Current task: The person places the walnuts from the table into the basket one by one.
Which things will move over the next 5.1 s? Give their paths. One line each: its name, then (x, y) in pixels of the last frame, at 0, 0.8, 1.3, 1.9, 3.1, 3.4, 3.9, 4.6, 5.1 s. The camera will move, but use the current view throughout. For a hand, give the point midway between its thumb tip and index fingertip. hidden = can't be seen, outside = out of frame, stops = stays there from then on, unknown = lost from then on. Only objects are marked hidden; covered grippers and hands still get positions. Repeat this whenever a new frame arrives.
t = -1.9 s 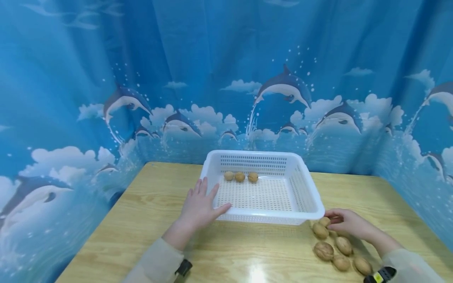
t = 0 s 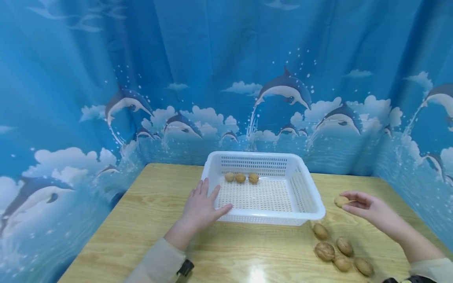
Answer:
small pale walnut: (341, 202) (326, 190) (310, 180) (286, 166) (269, 162) (267, 170) (265, 175) stops
right hand: (342, 201) (327, 187) (310, 179) (284, 166) (267, 162) (265, 171) (262, 177) (264, 159) (281, 160)

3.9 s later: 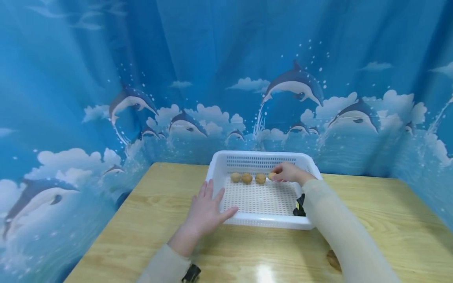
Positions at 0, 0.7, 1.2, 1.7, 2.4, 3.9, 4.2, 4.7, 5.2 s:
round tan walnut: (359, 255) (359, 255) (359, 255) (359, 255) (359, 255) (357, 238) (357, 229) (350, 211) (324, 192)
right hand: (269, 178) (272, 159) (290, 160) (320, 178) (358, 217) (358, 234) (358, 225) (351, 205) (325, 187)

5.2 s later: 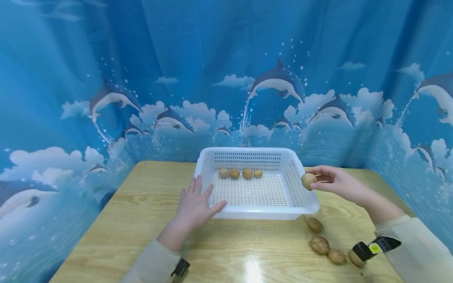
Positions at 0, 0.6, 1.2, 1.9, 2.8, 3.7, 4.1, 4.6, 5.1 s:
round tan walnut: (309, 181) (290, 163) (280, 152) (275, 155) (260, 187) stops
right hand: (308, 178) (288, 160) (278, 150) (274, 152) (273, 158) (291, 148) (306, 166) (323, 191) (317, 218)

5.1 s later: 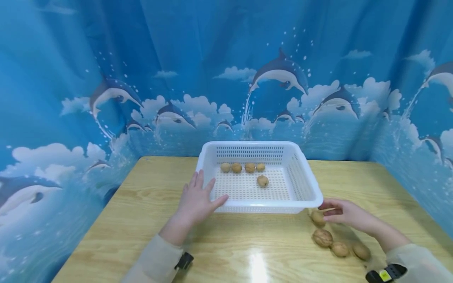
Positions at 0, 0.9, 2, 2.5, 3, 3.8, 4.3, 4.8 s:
oval tan walnut: (318, 218) (319, 217) (337, 191) (318, 182) (293, 169) (276, 148) (277, 149) (276, 151)
right hand: (320, 212) (319, 214) (337, 189) (317, 179) (292, 166) (275, 145) (277, 147) (274, 149)

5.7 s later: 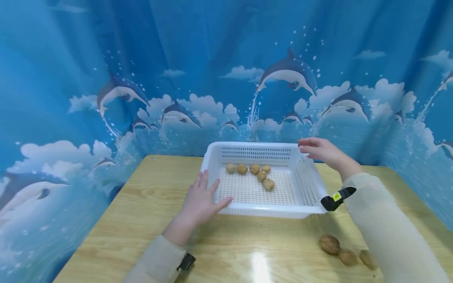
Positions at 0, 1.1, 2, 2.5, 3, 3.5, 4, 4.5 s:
large dark wrinkled walnut: (329, 244) (329, 244) (328, 243) (330, 238) (342, 218) (340, 198) (326, 192) (306, 173)
right hand: (299, 145) (337, 205) (326, 244) (327, 238) (343, 217) (341, 195) (325, 190) (307, 172)

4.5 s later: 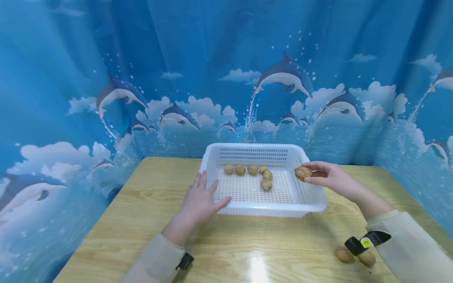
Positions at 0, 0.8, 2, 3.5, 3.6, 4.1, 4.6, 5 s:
large dark wrinkled walnut: (303, 173) (287, 149) (281, 154) (288, 195) stops
right hand: (303, 171) (287, 147) (281, 154) (307, 164) (311, 169) (332, 199) (342, 228) (344, 251)

